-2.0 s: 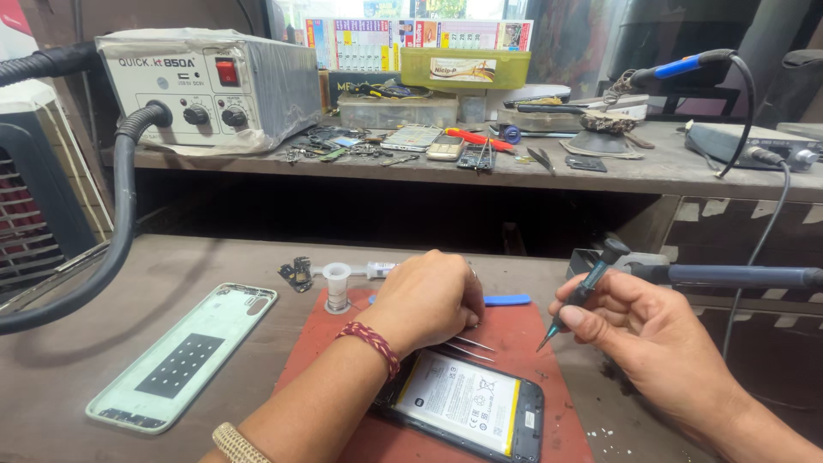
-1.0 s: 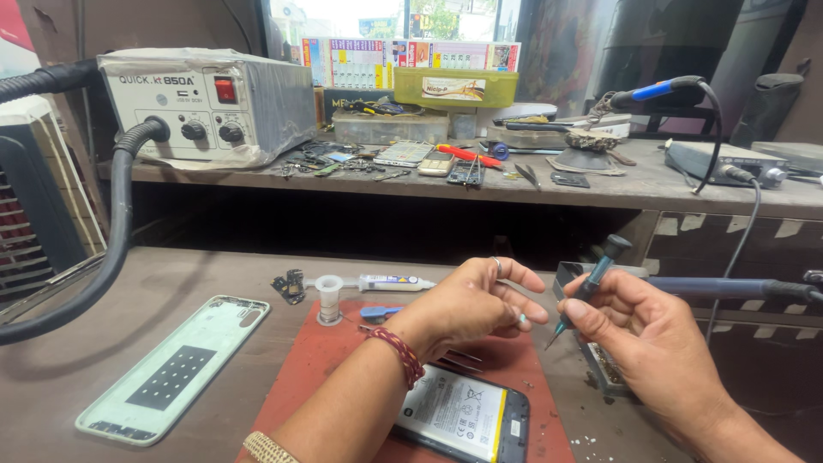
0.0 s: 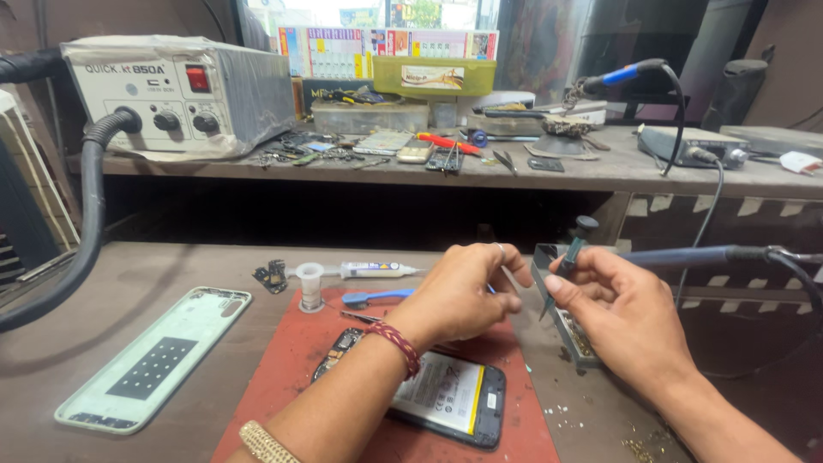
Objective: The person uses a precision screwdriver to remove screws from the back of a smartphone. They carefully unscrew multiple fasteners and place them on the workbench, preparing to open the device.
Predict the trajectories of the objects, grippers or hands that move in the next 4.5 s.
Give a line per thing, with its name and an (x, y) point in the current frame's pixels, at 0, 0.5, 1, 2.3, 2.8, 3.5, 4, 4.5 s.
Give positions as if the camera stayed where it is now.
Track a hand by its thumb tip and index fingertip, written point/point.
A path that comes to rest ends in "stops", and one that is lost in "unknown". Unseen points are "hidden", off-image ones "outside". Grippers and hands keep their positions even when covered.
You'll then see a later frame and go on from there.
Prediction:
teal precision screwdriver: (566, 265) (562, 277) (552, 275) (537, 274) (518, 271) (517, 275) stops
left hand: (515, 306)/(523, 283) (443, 317)/(450, 309) (447, 317)/(454, 310) (475, 343)/(478, 335) (470, 333)/(478, 329) (471, 335)/(477, 331) (474, 338)/(479, 333) (475, 346)/(476, 336)
right hand: (552, 285)/(555, 273) (548, 295)/(543, 286) (538, 296)/(535, 285) (524, 297)/(523, 287) (505, 289)/(501, 283) (503, 287)/(500, 285) stops

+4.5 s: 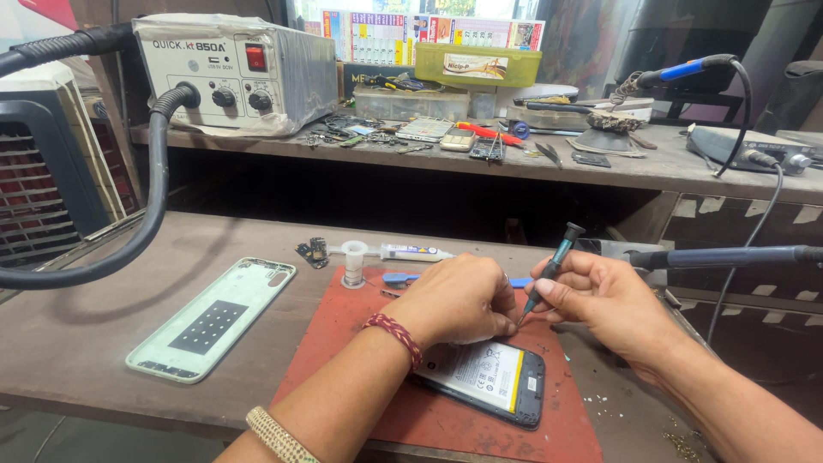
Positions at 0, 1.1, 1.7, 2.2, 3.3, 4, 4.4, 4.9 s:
metal tweezers: (391, 295) (483, 312) (491, 320) stops
left hand: (506, 333)/(507, 323) (464, 309)/(472, 306) (467, 310)/(480, 309) stops

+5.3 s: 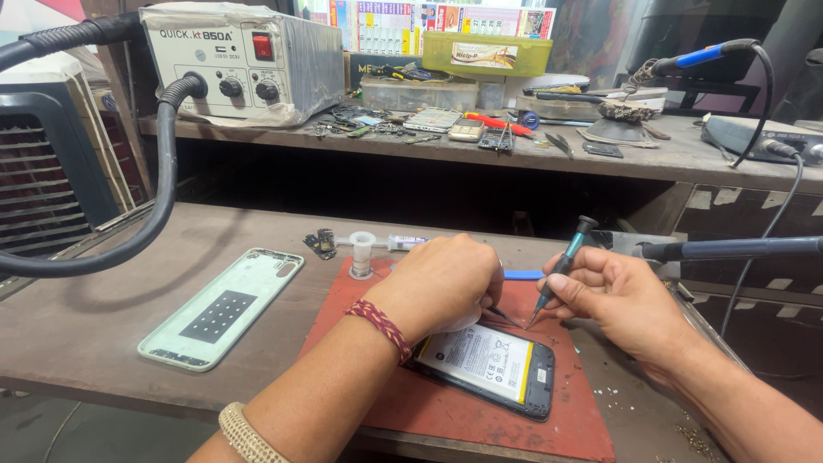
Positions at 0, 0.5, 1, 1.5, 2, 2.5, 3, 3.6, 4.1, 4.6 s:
metal tweezers: (496, 311) (498, 309) (491, 288) (411, 279) stops
left hand: (470, 301)/(485, 305) (475, 306)/(484, 305) (472, 283)/(484, 282) (502, 323)/(515, 318) (493, 317)/(515, 320) (489, 319)/(514, 323) (484, 318)/(514, 321) (501, 321)/(511, 317) stops

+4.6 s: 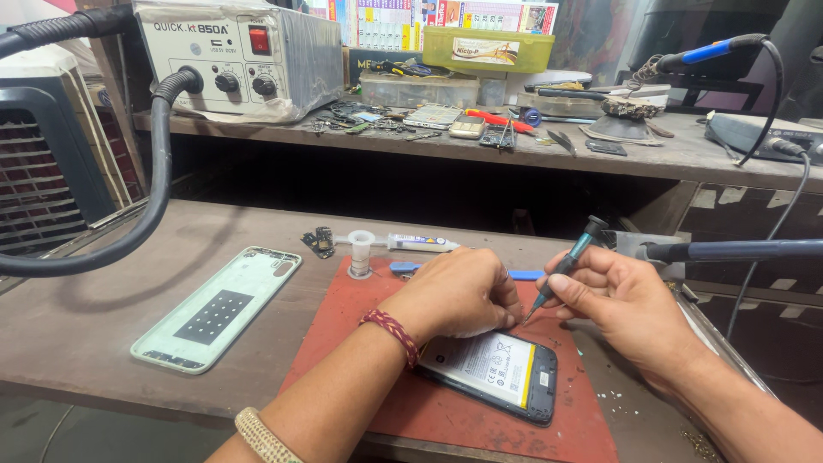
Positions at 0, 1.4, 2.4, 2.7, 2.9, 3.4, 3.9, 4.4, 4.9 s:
teal precision screwdriver: (567, 264) (559, 271) (585, 255) (587, 256) (591, 270) (603, 288) stops
left hand: (507, 323)/(513, 317) (509, 329)/(517, 321) (518, 325)/(521, 322) (517, 333)/(521, 326) (518, 347)/(525, 340) (534, 378)/(539, 378) (533, 389)/(556, 391) (533, 389)/(546, 395) (546, 395)/(550, 398)
right hand: (556, 279)/(545, 276) (549, 288)/(539, 282) (572, 270)/(565, 261) (576, 274)/(565, 262) (581, 291)/(569, 279) (593, 309)/(578, 294) (598, 309)/(585, 294) stops

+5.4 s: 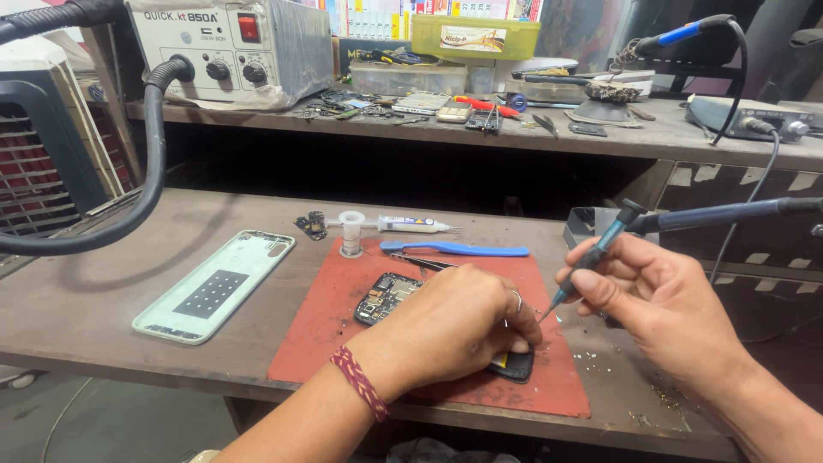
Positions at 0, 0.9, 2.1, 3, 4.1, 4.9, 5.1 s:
teal precision screwdriver: (592, 258) (583, 278) (579, 282) (579, 279) (579, 278) (556, 270) (558, 271)
left hand: (514, 350)/(536, 344) (513, 347)/(515, 334) (512, 348)/(513, 335) (511, 348)/(512, 335) (513, 348)/(514, 335) (569, 268)/(557, 229) (579, 257)/(572, 226)
right hand: (581, 278)/(571, 264) (568, 304)/(555, 289) (564, 309)/(550, 289) (569, 303)/(551, 287) (568, 306)/(552, 290) (543, 311)/(543, 292) (540, 313)/(533, 278)

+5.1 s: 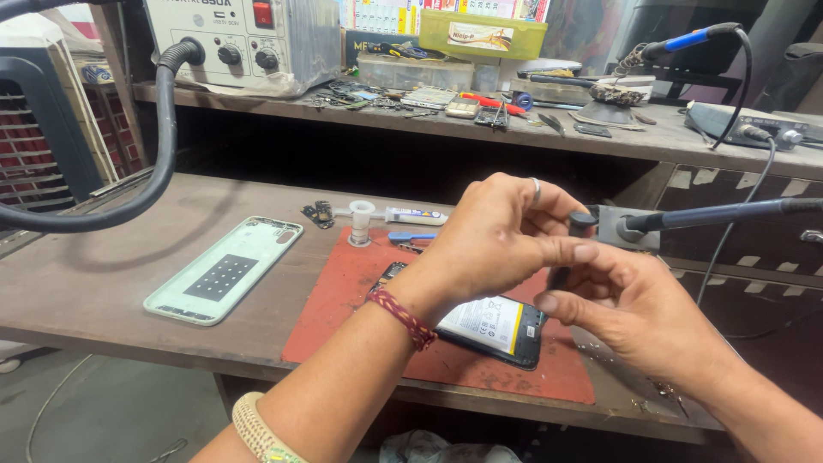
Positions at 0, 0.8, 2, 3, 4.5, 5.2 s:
teal precision screwdriver: (566, 264) (558, 265) (569, 270) (561, 257) (551, 260) (548, 262)
left hand: (589, 249)/(582, 220) (576, 271)/(582, 245) (566, 277)/(571, 254) (573, 274)/(576, 212) (555, 274)/(551, 216) (556, 280)/(546, 209)
right hand: (546, 305)/(539, 270) (547, 298)/(527, 282) (560, 302)/(540, 283) (550, 294)/(535, 270) (552, 286)/(530, 280) (538, 297)/(531, 296)

